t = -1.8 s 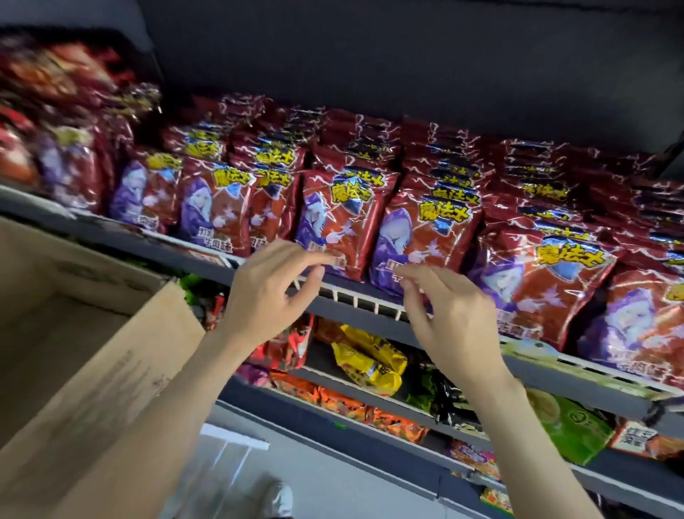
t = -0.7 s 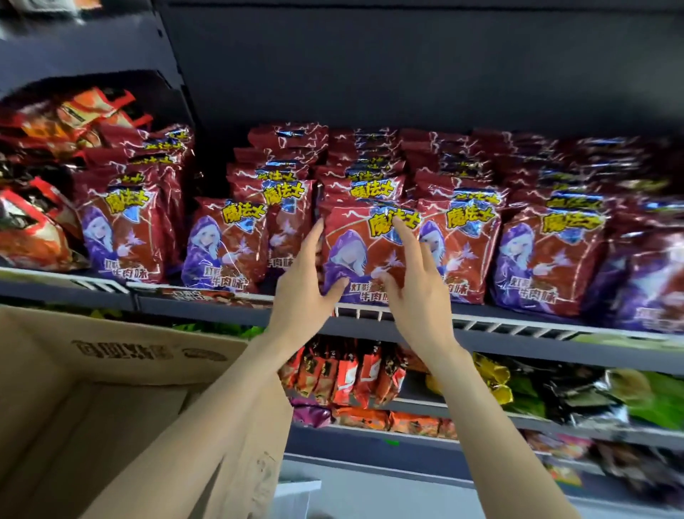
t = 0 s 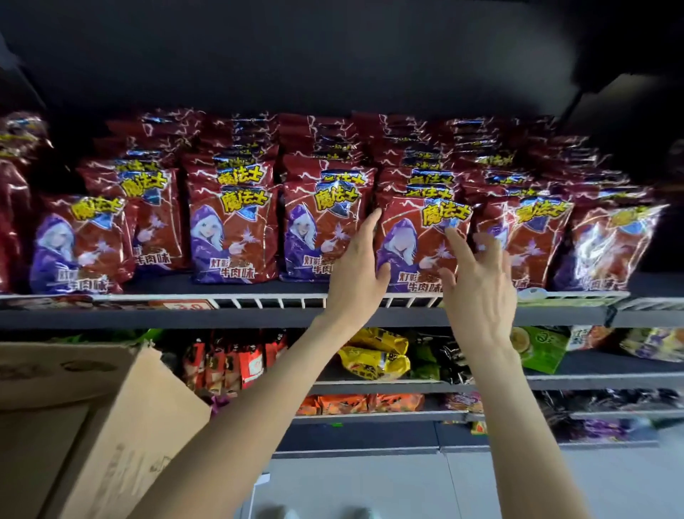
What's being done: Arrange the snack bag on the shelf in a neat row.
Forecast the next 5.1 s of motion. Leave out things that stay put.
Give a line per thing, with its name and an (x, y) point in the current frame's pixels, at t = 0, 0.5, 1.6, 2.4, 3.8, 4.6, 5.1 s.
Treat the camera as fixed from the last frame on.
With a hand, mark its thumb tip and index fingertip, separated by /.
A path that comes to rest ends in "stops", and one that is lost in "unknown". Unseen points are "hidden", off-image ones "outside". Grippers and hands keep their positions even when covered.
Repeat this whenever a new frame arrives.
maroon snack bag: (420, 244) (425, 243) (441, 245) stops
maroon snack bag: (83, 244) (83, 244) (91, 241) (258, 237) (345, 246) stops
maroon snack bag: outside outside outside outside outside outside (25, 229)
left hand: (389, 261)/(377, 205) (413, 271)/(385, 210) (80, 251)/(24, 207) (238, 265)/(204, 203) (254, 250)/(254, 223) outside (23, 246)/outside
right hand: (449, 271)/(454, 227) (443, 274)/(459, 235) (106, 269)/(128, 213) (269, 269)/(286, 215) (294, 252)/(296, 229) outside (28, 255)/(66, 213)

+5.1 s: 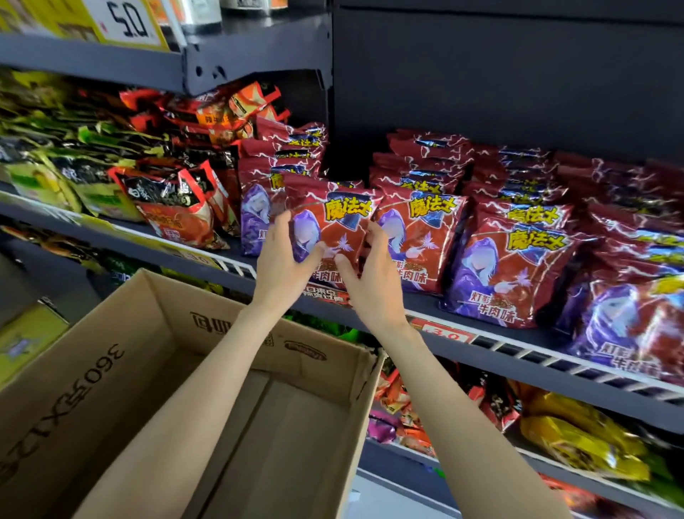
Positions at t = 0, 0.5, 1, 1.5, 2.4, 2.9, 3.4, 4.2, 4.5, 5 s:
maroon snack bag: (329, 227) (463, 262) (502, 269) (507, 267) (523, 278) stops
maroon snack bag: hidden (321, 225) (321, 225) (321, 225) (321, 225) (319, 223) (375, 245) (407, 234) stops
left hand: (325, 241)/(293, 207) (440, 289)/(420, 232) (484, 292)/(460, 239) (493, 305)/(459, 233) (413, 262)/(407, 237) (310, 245)/(286, 189) (355, 276)/(340, 205) (386, 271)/(359, 188) stops
right hand: (336, 252)/(366, 220) (461, 291)/(507, 261) (520, 290)/(550, 249) (508, 294)/(559, 253) (460, 292)/(455, 267) (329, 257)/(344, 212) (382, 278)/(411, 222) (415, 276)/(428, 209) (416, 278)/(424, 210) (412, 281)/(425, 215)

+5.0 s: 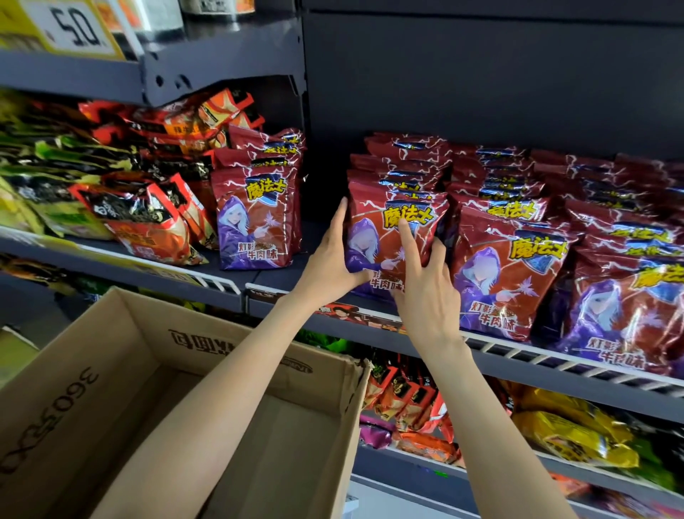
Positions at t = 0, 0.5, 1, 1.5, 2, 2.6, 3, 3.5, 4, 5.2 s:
maroon snack bag: (256, 217) (256, 217) (255, 213) (316, 246) (429, 266) (387, 257) (396, 257) (520, 282) (507, 276) (496, 276)
left hand: (374, 274)/(342, 197) (294, 213)/(280, 180) (259, 228)/(214, 191) (297, 259)/(279, 217) (391, 270)/(389, 220) (363, 270)/(348, 221) (371, 269)/(349, 218) (483, 302)/(463, 241) (475, 305)/(455, 253) (411, 260)/(410, 246)
right hand: (399, 286)/(407, 220) (392, 267)/(392, 231) (268, 246)/(295, 193) (325, 282)/(350, 230) (438, 301)/(467, 256) (413, 297)/(422, 241) (426, 300)/(430, 241) (519, 328)/(560, 264) (518, 324)/(548, 260) (510, 307)/(525, 266)

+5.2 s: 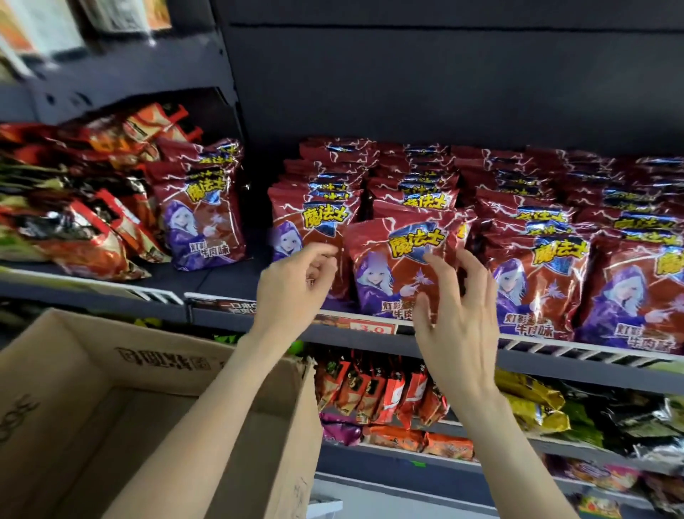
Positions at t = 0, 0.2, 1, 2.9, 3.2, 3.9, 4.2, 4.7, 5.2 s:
maroon snack bag: (201, 219) (201, 219) (201, 219) (311, 252) (318, 256) (314, 260) stops
maroon snack bag: hidden hidden hidden (186, 207) (186, 207) (186, 207) (195, 202) (190, 220) (275, 266)
left hand: (333, 256)/(335, 243) (252, 246)/(254, 228) (203, 226)/(183, 195) unknown
right hand: (426, 292)/(435, 252) (423, 272)/(447, 236) (250, 256)/(243, 216) (339, 292)/(325, 235) (337, 294)/(336, 246) (315, 259)/(305, 237) (217, 240)/(208, 196) (202, 231)/(212, 171) (271, 276)/(332, 199)

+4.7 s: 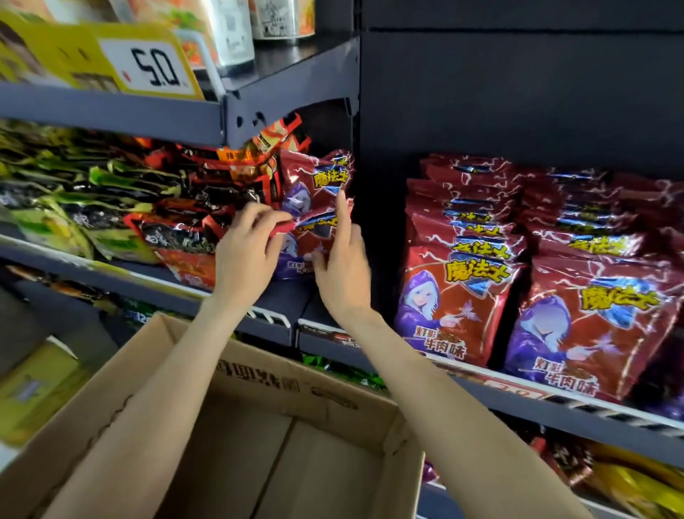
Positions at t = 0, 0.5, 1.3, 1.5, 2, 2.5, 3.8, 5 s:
maroon snack bag: (310, 241) (440, 320) outside outside outside outside outside outside
maroon snack bag: (315, 184) (315, 184) (315, 184) (315, 184) (315, 184) (315, 184) (315, 184) (372, 275)
left hand: (277, 230)/(281, 214) (408, 259)/(408, 243) outside outside outside (651, 387)/outside (293, 255)/(286, 223) (359, 278)/(314, 224)
right hand: (318, 252)/(343, 190) (425, 327)/(528, 249) outside outside outside outside (338, 295)/(333, 245) (380, 317)/(434, 249)

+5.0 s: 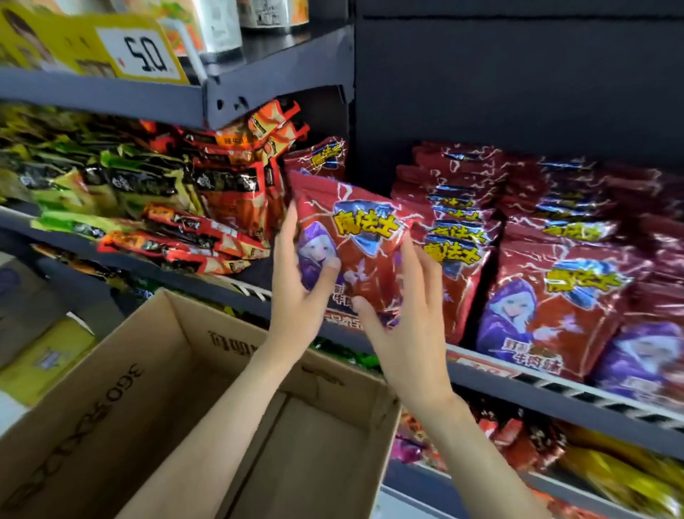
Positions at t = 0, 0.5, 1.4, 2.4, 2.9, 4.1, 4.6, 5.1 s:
maroon snack bag: (347, 251) outside outside outside outside hidden hidden outside
maroon snack bag: (318, 164) (318, 164) (318, 164) (318, 164) (318, 164) (322, 179) (330, 227) (466, 301)
left hand: (337, 255)/(296, 204) outside/(672, 305) outside outside outside (316, 184)/(303, 144) (314, 207)/(321, 184) (442, 314)/(457, 301)
right hand: (356, 292)/(405, 228) outside outside outside outside (380, 253)/(389, 214) (379, 252)/(379, 221) (456, 343)/(512, 260)

